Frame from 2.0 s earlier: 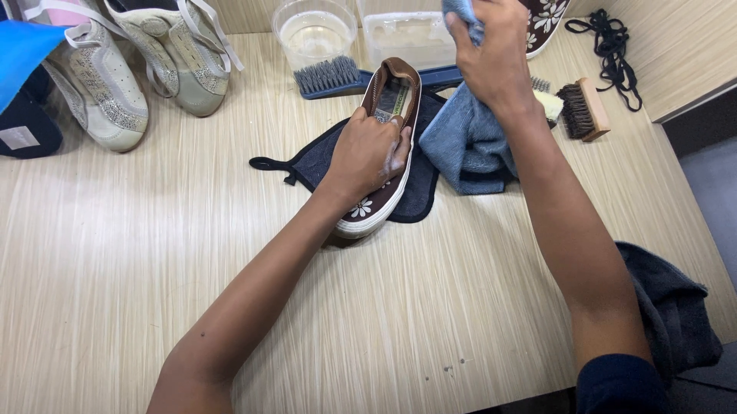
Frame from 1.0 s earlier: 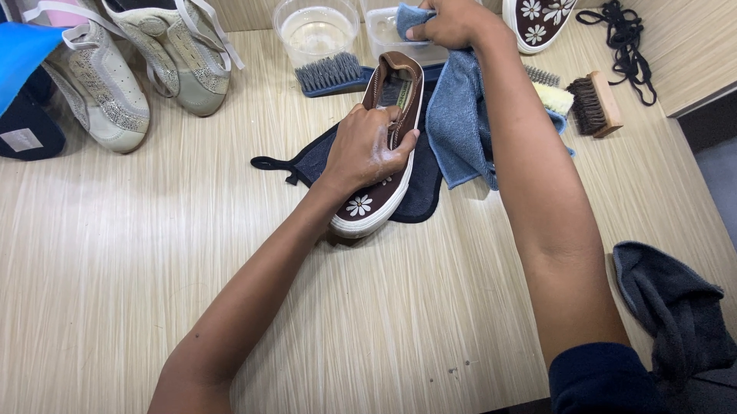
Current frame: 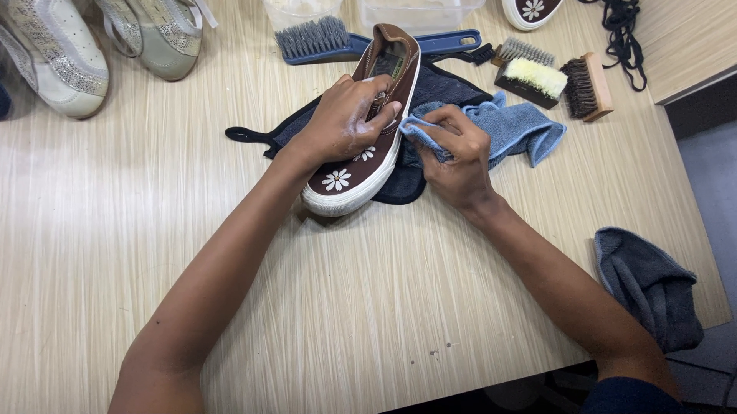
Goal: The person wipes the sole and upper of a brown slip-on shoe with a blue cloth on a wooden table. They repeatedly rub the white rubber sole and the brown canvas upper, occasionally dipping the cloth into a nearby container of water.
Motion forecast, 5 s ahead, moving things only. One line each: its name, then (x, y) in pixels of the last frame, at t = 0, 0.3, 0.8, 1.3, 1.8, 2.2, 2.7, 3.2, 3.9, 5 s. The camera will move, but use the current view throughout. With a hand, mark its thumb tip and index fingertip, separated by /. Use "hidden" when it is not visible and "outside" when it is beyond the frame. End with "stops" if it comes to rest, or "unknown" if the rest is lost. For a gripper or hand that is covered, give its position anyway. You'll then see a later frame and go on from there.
light blue microfiber cloth: (489, 131) (476, 133) (478, 133) (478, 133) (470, 141) (473, 144) (473, 150) (465, 149) (463, 158) (477, 159)
left hand: (396, 107)/(390, 106) (396, 102)/(390, 106) (400, 107)/(391, 107) (400, 105)/(391, 105) (400, 112)/(391, 102) (402, 109)/(391, 101) (400, 104)/(391, 99) (398, 101)/(388, 96) (399, 99)/(392, 87) (400, 101)/(390, 95)
right hand: (409, 136)/(402, 134) (391, 168)/(384, 160) (408, 166)/(389, 150) (405, 166)/(394, 155) (395, 184)/(382, 175) (394, 194)/(377, 177) (365, 220)/(358, 201) (350, 226)/(342, 204) (364, 219)/(343, 206) (365, 230)/(352, 218)

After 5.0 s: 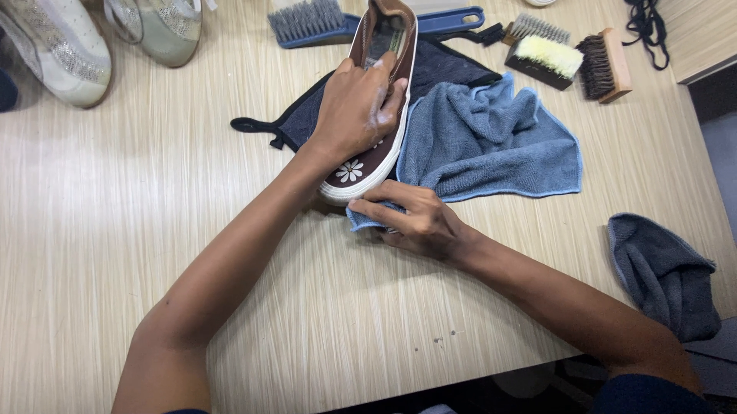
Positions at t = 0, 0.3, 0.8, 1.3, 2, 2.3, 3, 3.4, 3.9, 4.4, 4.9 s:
brown slip-on shoe with white flowers: (371, 103) (375, 106) (373, 108) (364, 115) (367, 117) (369, 115) (369, 119) stops
light blue microfiber cloth: (484, 143) (495, 140) (499, 137) (492, 134) (489, 132) (500, 133) (499, 134) (499, 136) (506, 135) (509, 135) (515, 136)
left hand: (405, 84)/(394, 78) (407, 86)/(396, 80) (423, 96)/(391, 98) (400, 83)/(375, 111) (405, 82)/(374, 117) (408, 84)/(380, 119) (406, 89)/(380, 122) (405, 86)/(379, 120) (407, 89)/(383, 121) stops
right hand: (368, 216)/(354, 204) (397, 169)/(386, 160) (391, 155)/(395, 151) (395, 138)/(387, 137) (387, 159)/(385, 164) (404, 129)/(420, 145) (400, 153)/(424, 178) (393, 167)/(418, 190) (409, 142)/(432, 168) (417, 128)/(436, 156) (424, 114)/(446, 143)

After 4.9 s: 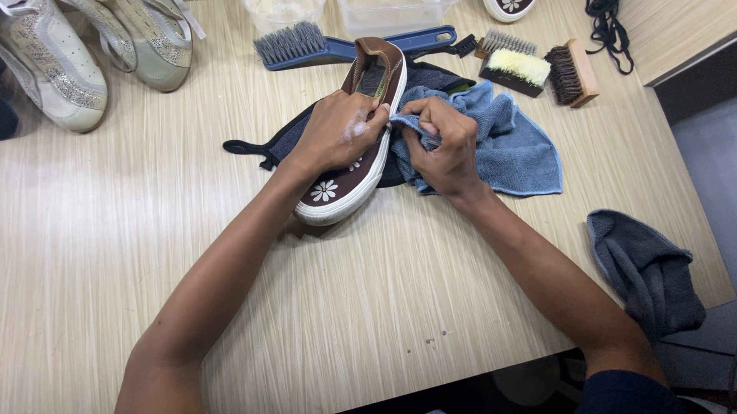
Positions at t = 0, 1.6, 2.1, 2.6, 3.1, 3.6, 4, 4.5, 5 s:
brown slip-on shoe with white flowers: (355, 133) (332, 122) stops
light blue microfiber cloth: (486, 139) (429, 85) (454, 86) (501, 88) (465, 126) stops
left hand: (386, 104)/(364, 134) (364, 103)/(336, 119) (359, 89)/(333, 117) (358, 86)/(331, 111) (359, 85)/(335, 112) (358, 84)/(333, 111) (359, 86)/(331, 112) (361, 88)/(336, 116) (361, 89)/(337, 117)
right hand: (401, 123)/(423, 149) outside unknown

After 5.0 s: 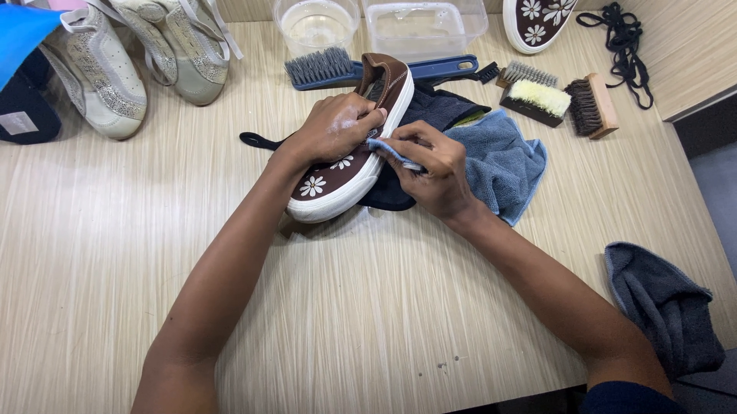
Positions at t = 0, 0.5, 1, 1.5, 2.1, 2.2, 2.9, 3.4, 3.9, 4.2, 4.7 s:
right hand: (381, 143)/(378, 142) (384, 150)/(381, 146) (395, 124)/(391, 128) (391, 117)/(392, 119) (384, 143)/(380, 141) (372, 163)/(367, 163) (392, 140)/(384, 139) (395, 130)/(392, 125) (398, 124)/(397, 123) (392, 138)/(388, 138) (394, 132)/(389, 130)

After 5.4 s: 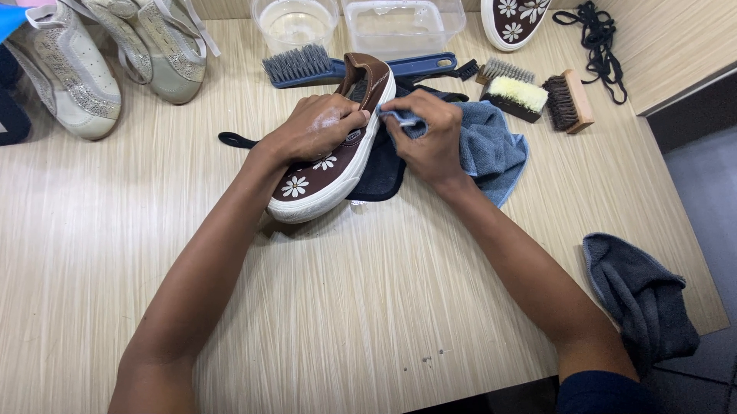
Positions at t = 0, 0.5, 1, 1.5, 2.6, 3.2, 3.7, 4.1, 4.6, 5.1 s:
light blue microfiber cloth: (484, 149) (475, 150) (472, 148) (477, 150) (481, 148) (481, 148) (482, 150) (482, 151) (486, 150) (428, 104)
right hand: (380, 111)/(378, 108) (376, 132)/(380, 126) (365, 135)/(362, 131) (372, 125)/(366, 123) (368, 139)/(365, 136) (372, 138)/(368, 134) (379, 137)/(372, 136) (373, 143)/(363, 141) (382, 113)/(375, 111) outside

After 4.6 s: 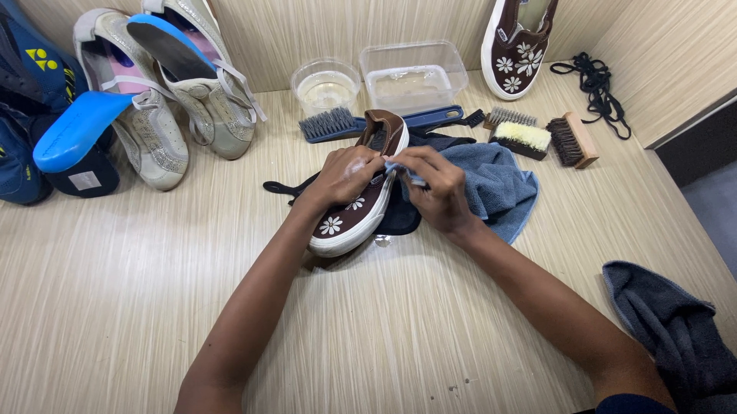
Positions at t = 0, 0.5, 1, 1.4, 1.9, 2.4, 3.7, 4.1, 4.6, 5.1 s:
brown slip-on shoe with white flowers: (362, 185) (360, 186) (359, 185) (361, 187) (364, 186) (363, 188) (361, 186) (344, 187) stops
light blue microfiber cloth: (488, 185) (439, 150) (441, 142) (446, 165) (444, 162) (443, 164) (444, 162) (451, 161) (481, 185) (469, 185)
left hand: (388, 162)/(370, 184) (383, 161)/(359, 173) (383, 162)/(359, 176) (386, 162)/(361, 176) (389, 164)/(369, 187) (386, 166)/(368, 187) (383, 157)/(358, 170) (380, 167)/(349, 178) (364, 162)/(354, 180) (368, 154)/(344, 179)
right hand: (398, 159)/(392, 158) (418, 33)/(411, 44) (431, 35)/(418, 37) (409, 77)/(404, 71) (413, 84)/(404, 88) (411, 89)/(400, 87) (390, 85)/(394, 89) (404, 66)/(405, 69) (387, 145)/(387, 143) (365, 176)/(359, 173)

